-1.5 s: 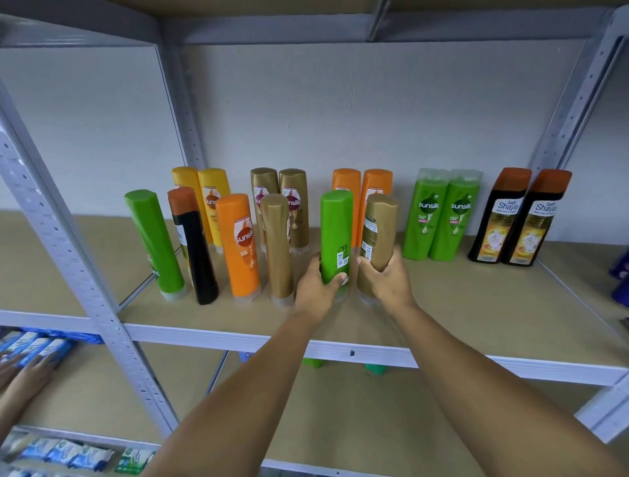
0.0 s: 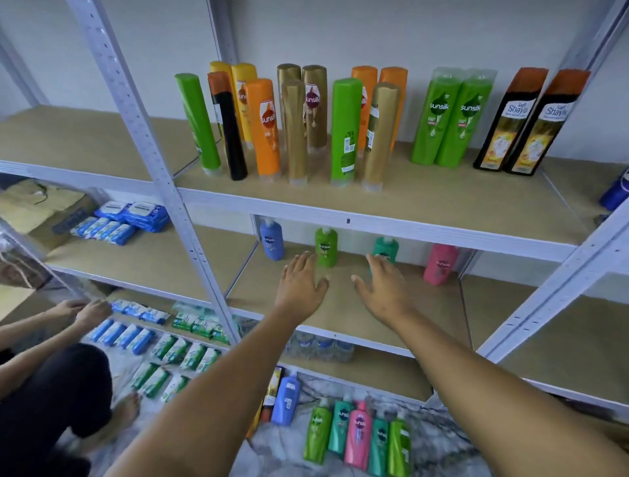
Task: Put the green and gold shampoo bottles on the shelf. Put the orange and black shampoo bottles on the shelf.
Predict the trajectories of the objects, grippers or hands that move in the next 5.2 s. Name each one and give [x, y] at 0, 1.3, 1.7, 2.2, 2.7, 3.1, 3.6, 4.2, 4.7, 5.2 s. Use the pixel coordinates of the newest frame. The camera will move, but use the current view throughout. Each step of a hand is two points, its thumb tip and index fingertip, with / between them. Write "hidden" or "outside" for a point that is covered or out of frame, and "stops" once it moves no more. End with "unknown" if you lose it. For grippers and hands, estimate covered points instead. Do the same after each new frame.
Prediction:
orange shampoo bottle: hidden [242, 399] [242, 399] [242, 401] [245, 402] [246, 404] [240, 389] [268, 348] [344, 291] [381, 203]
black shampoo bottle with orange cap: [271, 393] [271, 393] [271, 393] [273, 391] [274, 398] [274, 403] [280, 396] [324, 368] [397, 318] [432, 225]
left hand: [324, 276]/[313, 251] [249, 408]/[243, 395] [249, 406]/[239, 396] [258, 412]/[242, 393] [258, 410]/[247, 402] [256, 413]/[250, 402] [255, 402]/[245, 386] [288, 367]/[266, 344] [350, 307]/[327, 271] [397, 225]/[375, 183]
right hand: [354, 275]/[370, 254] [261, 398]/[271, 388] [257, 397]/[267, 394] [266, 395]/[283, 388] [266, 403]/[277, 397] [268, 407]/[276, 398] [272, 399]/[283, 394] [311, 368]/[325, 360] [381, 314]/[397, 307] [414, 221]/[435, 214]

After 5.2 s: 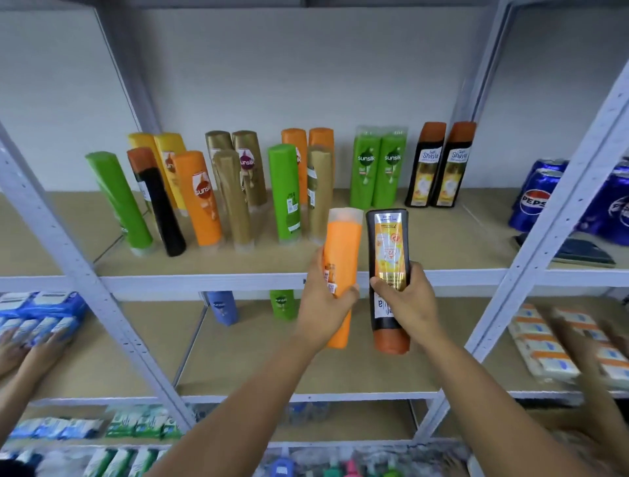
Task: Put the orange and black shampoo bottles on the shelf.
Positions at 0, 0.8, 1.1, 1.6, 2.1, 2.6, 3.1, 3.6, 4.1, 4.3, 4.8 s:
orange shampoo bottle: [341, 275] [376, 194] [383, 190] [382, 187] [386, 188] [381, 198] [380, 211] [379, 212] [370, 205] [365, 205] [372, 197]
black shampoo bottle with orange cap: [389, 279] [411, 201] [410, 198] [407, 195] [406, 197] [397, 199] [403, 197] [409, 202] [410, 206] [412, 206] [425, 193]
left hand: [356, 285]/[327, 245] [390, 212]/[364, 177] [395, 209]/[367, 180] [392, 209]/[362, 183] [370, 230]/[354, 203] [366, 238]/[370, 219] [386, 222]/[364, 214] [368, 226]/[365, 224] [370, 217]/[349, 208] [366, 219]/[344, 206] [372, 219]/[349, 202]
right hand: [372, 277]/[389, 267] [391, 209]/[411, 186] [392, 207]/[409, 185] [394, 204]/[409, 184] [390, 222]/[402, 205] [387, 225]/[396, 205] [387, 224]/[397, 205] [396, 223]/[405, 206] [407, 210]/[414, 184] [415, 206]/[410, 190] [407, 200]/[420, 176]

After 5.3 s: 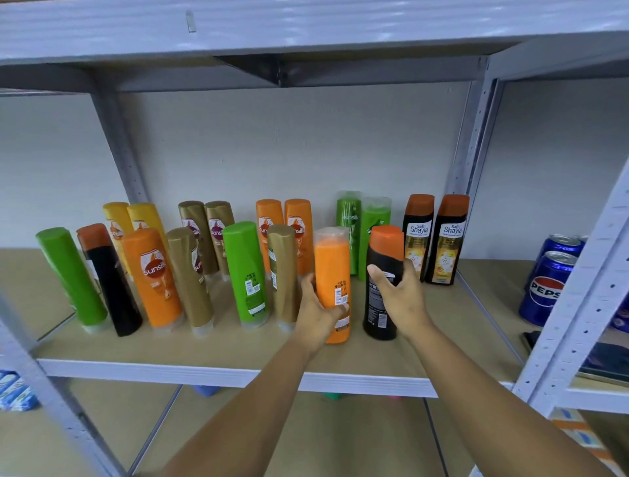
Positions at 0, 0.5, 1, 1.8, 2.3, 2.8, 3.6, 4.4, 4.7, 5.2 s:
orange shampoo bottle: [333, 284] [333, 282] [334, 284] [336, 289] [339, 329] [345, 332] [366, 302] [335, 280] stops
black shampoo bottle with orange cap: [383, 282] [383, 281] [377, 282] [378, 282] [378, 282] [381, 283] [401, 279] [373, 281] stops
left hand: [349, 305]/[323, 271] [348, 303]/[324, 276] [346, 300]/[325, 278] [346, 294]/[332, 283] [338, 317]/[346, 304] [330, 338]/[346, 312] [358, 320]/[353, 286] [349, 283]/[336, 267] [349, 283]/[333, 264] [349, 291]/[332, 270]
right hand: [369, 267]/[381, 257] [365, 297]/[376, 279] [359, 305]/[374, 284] [363, 301]/[379, 280] [366, 303]/[375, 286] [369, 304]/[377, 286] [388, 304]/[394, 284] [361, 301]/[375, 283] stops

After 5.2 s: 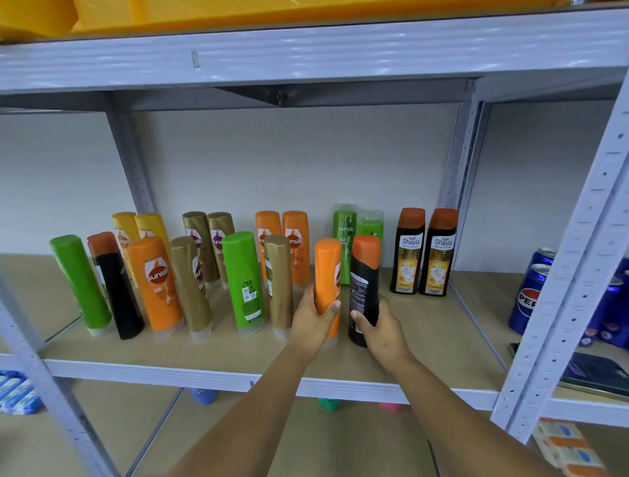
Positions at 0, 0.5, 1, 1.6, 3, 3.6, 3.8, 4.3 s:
green Sunsilk bottle with clear top: [344, 234] [344, 234] [344, 234] [338, 228] [337, 236] [330, 232] stops
left hand: [340, 299]/[324, 279] [336, 296]/[317, 269] [329, 240]/[318, 222] [318, 234]/[305, 223] [306, 249]/[297, 229] [306, 242]/[296, 225] [302, 240]/[294, 220] [292, 302]/[284, 274]
right hand: [354, 311]/[367, 292] [359, 300]/[370, 282] [370, 216]/[367, 214] [332, 211]/[336, 194] [340, 221]/[334, 207] [334, 210]/[336, 195] [327, 207]/[334, 192] [328, 294]/[341, 265]

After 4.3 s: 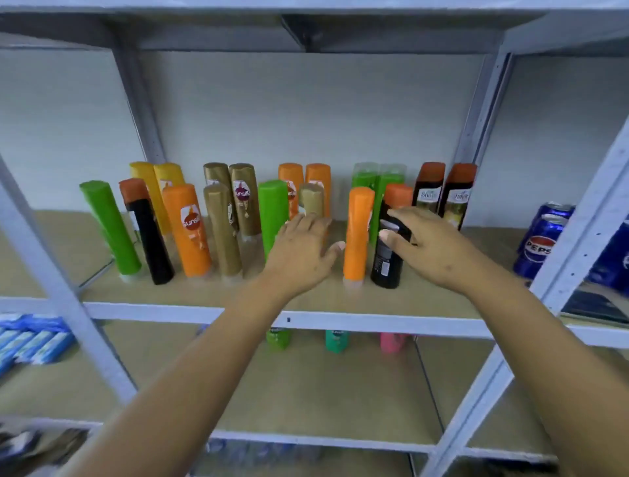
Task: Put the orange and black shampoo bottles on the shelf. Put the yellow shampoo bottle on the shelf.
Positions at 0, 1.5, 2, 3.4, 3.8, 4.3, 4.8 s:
yellow shampoo bottle: hidden outside outside outside outside [303, 456] [313, 447]
left hand: [343, 241]/[326, 219] outside outside outside outside outside/[294, 449] [323, 469]/[307, 438]
right hand: [381, 231]/[387, 207] outside outside outside [316, 468]/[330, 446] [335, 467]/[340, 443] [337, 463]/[347, 440]

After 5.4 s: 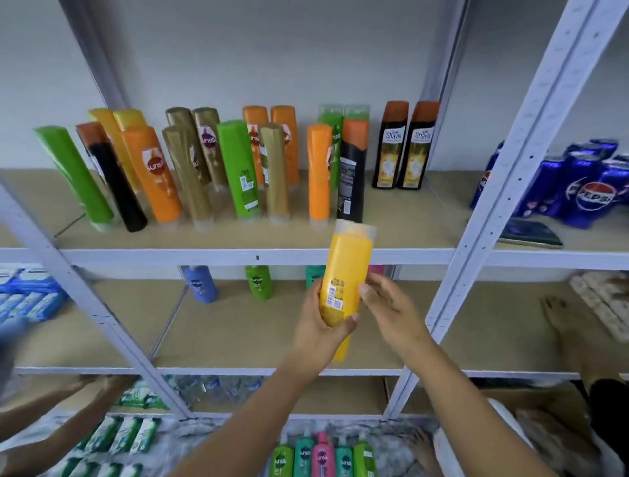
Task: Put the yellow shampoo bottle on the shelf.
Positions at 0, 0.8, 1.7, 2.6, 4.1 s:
yellow shampoo bottle: [345, 285] [406, 176] [400, 174] [400, 186] [396, 169]
left hand: [358, 316]/[340, 283] [416, 197]/[397, 169] [406, 198]/[386, 169] [402, 181]/[398, 187] [398, 184]/[389, 151]
right hand: [360, 288]/[354, 278] [420, 175]/[417, 160] [414, 174]/[410, 160] [412, 177]/[416, 156] [386, 189]/[394, 172]

